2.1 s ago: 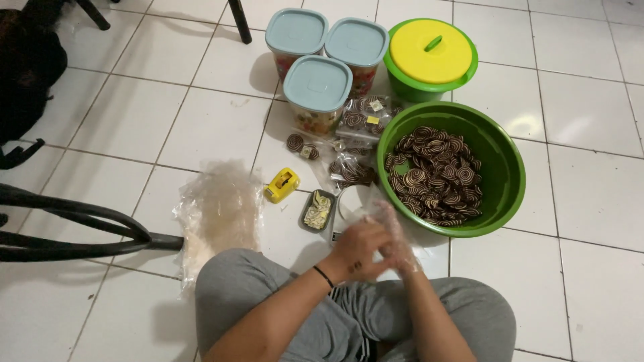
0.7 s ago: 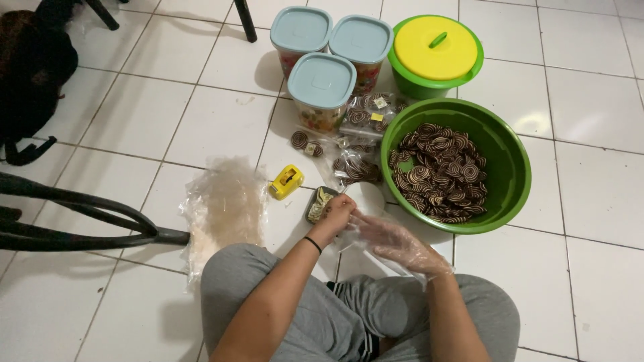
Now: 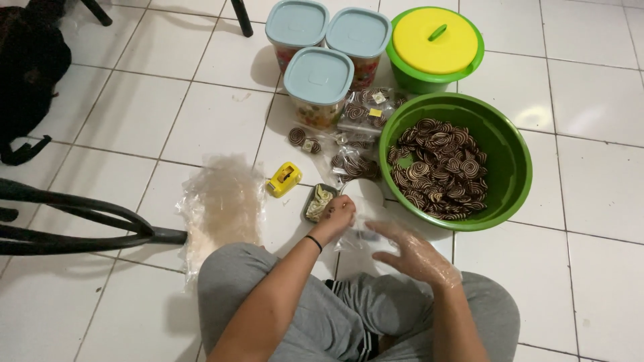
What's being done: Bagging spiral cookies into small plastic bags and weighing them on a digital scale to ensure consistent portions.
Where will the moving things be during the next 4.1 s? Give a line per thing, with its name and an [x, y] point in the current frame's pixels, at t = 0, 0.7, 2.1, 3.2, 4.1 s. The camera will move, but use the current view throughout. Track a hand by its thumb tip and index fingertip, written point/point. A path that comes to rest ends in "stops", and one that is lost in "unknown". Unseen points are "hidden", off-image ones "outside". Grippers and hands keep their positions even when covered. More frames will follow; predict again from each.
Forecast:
small clear plastic bag: [360, 223] [356, 201] [359, 217] [358, 212] [419, 185]
left hand: [353, 206]/[357, 212] [335, 195]/[345, 199] [340, 208]/[343, 210] [330, 191]/[334, 197] [401, 153]/[401, 158]
right hand: [370, 258]/[367, 227] [411, 218]/[410, 201] [424, 192]/[424, 184] [415, 181]/[419, 178] [427, 179]/[429, 180]

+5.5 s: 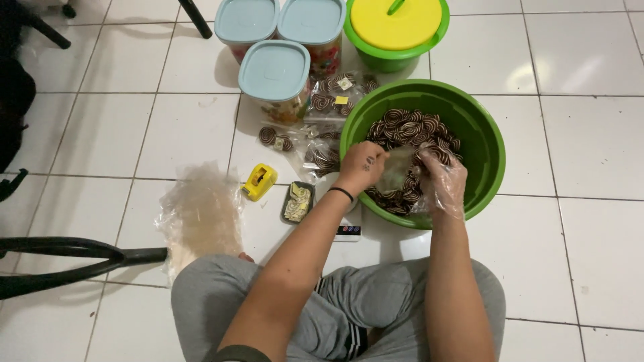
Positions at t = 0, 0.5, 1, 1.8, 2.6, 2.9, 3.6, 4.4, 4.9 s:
small clear plastic bag: [396, 176] [405, 177] [396, 172] [396, 177] [392, 177] [392, 170] [376, 174] [369, 191] [362, 186]
small handful of spiral cookies: [431, 157] [418, 160] [415, 162] [403, 165] hidden hidden [352, 186] [339, 207] [337, 212]
left hand: [381, 153]/[380, 171] [403, 167]/[398, 183] [396, 146]/[387, 178] [391, 163]/[392, 177] [382, 165]/[384, 177] [383, 162]/[380, 172] [338, 164]/[351, 169] [331, 185]/[343, 190] [327, 184]/[341, 195]
right hand: [412, 158]/[424, 154] [412, 157]/[419, 159] [397, 167]/[408, 160] [402, 167]/[411, 155] [399, 169]/[393, 156] [408, 154]/[427, 136] [399, 166]/[399, 167] [411, 164]/[406, 171] [379, 206]/[385, 184]

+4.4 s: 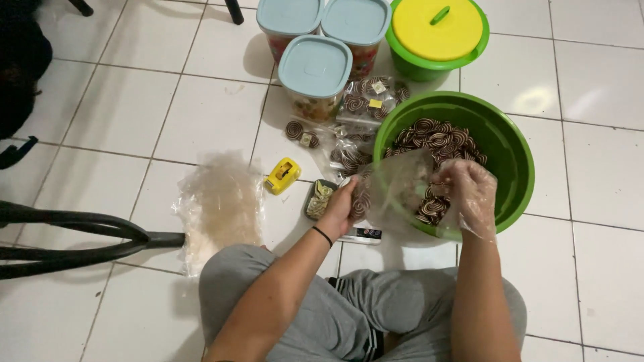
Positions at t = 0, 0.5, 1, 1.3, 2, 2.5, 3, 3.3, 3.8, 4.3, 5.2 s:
small clear plastic bag: [390, 189] [386, 183] [385, 182] [388, 185] [389, 193] [388, 190] [391, 176] [384, 168] [403, 176] [325, 139] [289, 153]
small handful of spiral cookies: [359, 202] [358, 206] [359, 206] [360, 207] [363, 213] [362, 209] [370, 199] [363, 194] [383, 208] [347, 167] [315, 170]
small handful of spiral cookies: hidden hidden [435, 179] [431, 185] [421, 172] [414, 175] [367, 173] [348, 172] [358, 186] [325, 179] [297, 185]
left hand: [354, 179]/[363, 185] [350, 178]/[362, 190] [350, 178]/[360, 192] [355, 178]/[363, 191] [359, 173]/[362, 198] [360, 172]/[362, 194] [359, 172]/[366, 171] [356, 176]/[359, 167] [372, 197]/[361, 175] [317, 162]/[320, 161] [286, 170]/[290, 171]
right hand: [448, 165]/[441, 172] [399, 204]/[404, 183] [432, 194]/[427, 176] [438, 187]/[420, 165] [419, 185]/[401, 158] [410, 177]/[407, 149] [403, 198]/[410, 158] [416, 183]/[436, 150] [403, 190]/[400, 188] [390, 220]/[391, 199] [358, 231]/[363, 200]

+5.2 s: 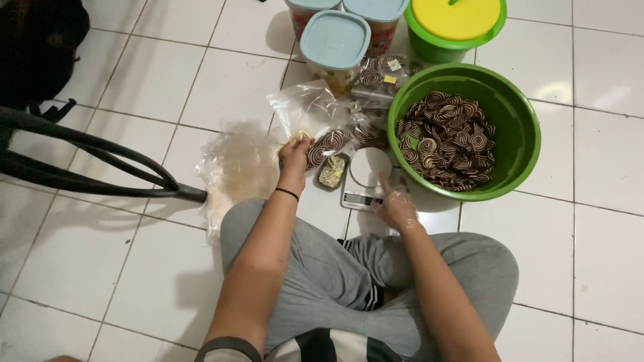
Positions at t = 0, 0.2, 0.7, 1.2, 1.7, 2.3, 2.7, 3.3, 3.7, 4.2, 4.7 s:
small clear plastic bag: [312, 123] [312, 124] [325, 134] [325, 131] [354, 151] [360, 145] [359, 145] [361, 148] [363, 148] [367, 158] [419, 143]
small handful of spiral cookies: [335, 141] [336, 144] [344, 156] [343, 152] [359, 176] [367, 167] [367, 167] [369, 170] [367, 170] [369, 179] [411, 170]
small handful of spiral cookies: [317, 155] [319, 156] [327, 164] [328, 161] [340, 176] [352, 168] [349, 167] [351, 171] [352, 171] [354, 175] [392, 167]
left hand: [308, 139]/[312, 140] [310, 142]/[314, 143] [322, 147]/[326, 149] [322, 147]/[326, 148] [346, 161]/[345, 161] [341, 130]/[336, 120] [337, 157]/[338, 156] [341, 157]/[343, 160] [341, 158]/[342, 161] [352, 140]/[335, 143] [406, 154]/[401, 153]
right hand: [371, 204]/[378, 175] [369, 211]/[375, 180] [366, 210]/[369, 179] [376, 208]/[362, 180] [378, 203]/[383, 180] [381, 205]/[387, 188] [383, 201]/[394, 190] [383, 181]/[396, 186] [374, 159]/[389, 181] [378, 171]/[380, 173] [418, 181]/[430, 159]

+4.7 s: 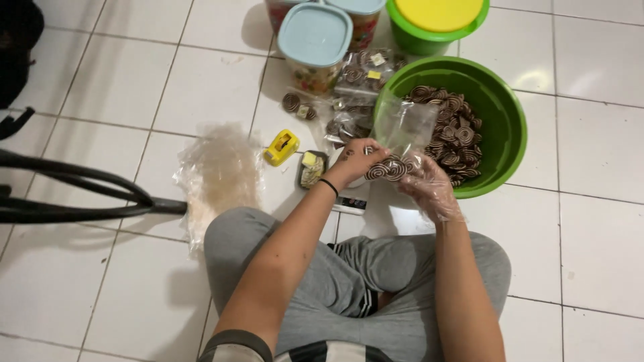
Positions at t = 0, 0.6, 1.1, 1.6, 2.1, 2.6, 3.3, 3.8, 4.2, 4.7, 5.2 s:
small clear plastic bag: [401, 141] [422, 147] [422, 147] [427, 151] [429, 144] [372, 181] [366, 182] [342, 174] [344, 165] [345, 155] [345, 155]
small handful of spiral cookies: [394, 169] [419, 163] [416, 172] [424, 174] [421, 174] [373, 202] [360, 208] [340, 185] [342, 179] [352, 175] [352, 175]
small handful of spiral cookies: [375, 167] [399, 161] [393, 170] [406, 166] [400, 170] [349, 199] [342, 202] [327, 178] [329, 175] [338, 170] [338, 170]
left hand: [388, 153]/[384, 152] [408, 142]/[403, 145] [419, 153]/[418, 141] [421, 142]/[423, 138] [409, 128]/[412, 128] [352, 176]/[355, 172] [354, 183]/[355, 182] [327, 161]/[331, 164] [329, 156]/[333, 159] [327, 138]/[315, 126] [326, 160]/[325, 158]
right hand: [402, 180]/[413, 157] [429, 160]/[431, 162] [426, 163]/[426, 159] [442, 156]/[445, 145] [438, 160]/[438, 158] [375, 186]/[376, 179] [354, 195]/[357, 184] [369, 187]/[370, 184] [361, 202]/[364, 195] [372, 205]/[373, 201] [373, 204]/[374, 203]

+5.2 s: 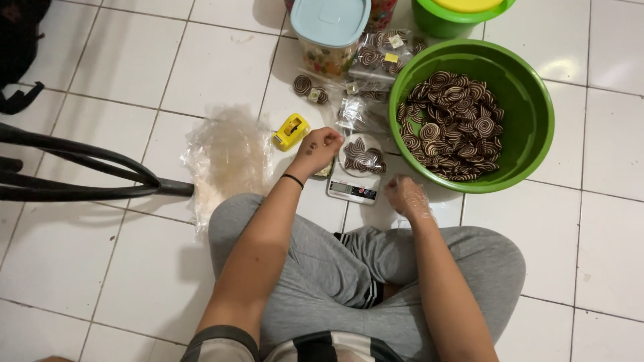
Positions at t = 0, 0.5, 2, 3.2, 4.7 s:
small clear plastic bag: [362, 139] [362, 140] [403, 151] [409, 154] [456, 129]
small handful of spiral cookies: [368, 160] [368, 161] [388, 181] [396, 181] [433, 162]
small handful of spiral cookies: [354, 155] [354, 155] [375, 157] [384, 167] [422, 148]
left hand: [342, 142]/[341, 140] [347, 147]/[343, 146] [383, 166]/[378, 150] [396, 145]/[391, 144] [430, 120]/[427, 130]
right hand: [389, 189]/[389, 189] [376, 174]/[381, 153] [386, 165]/[389, 153] [390, 170]/[401, 153] [451, 133]/[450, 126]

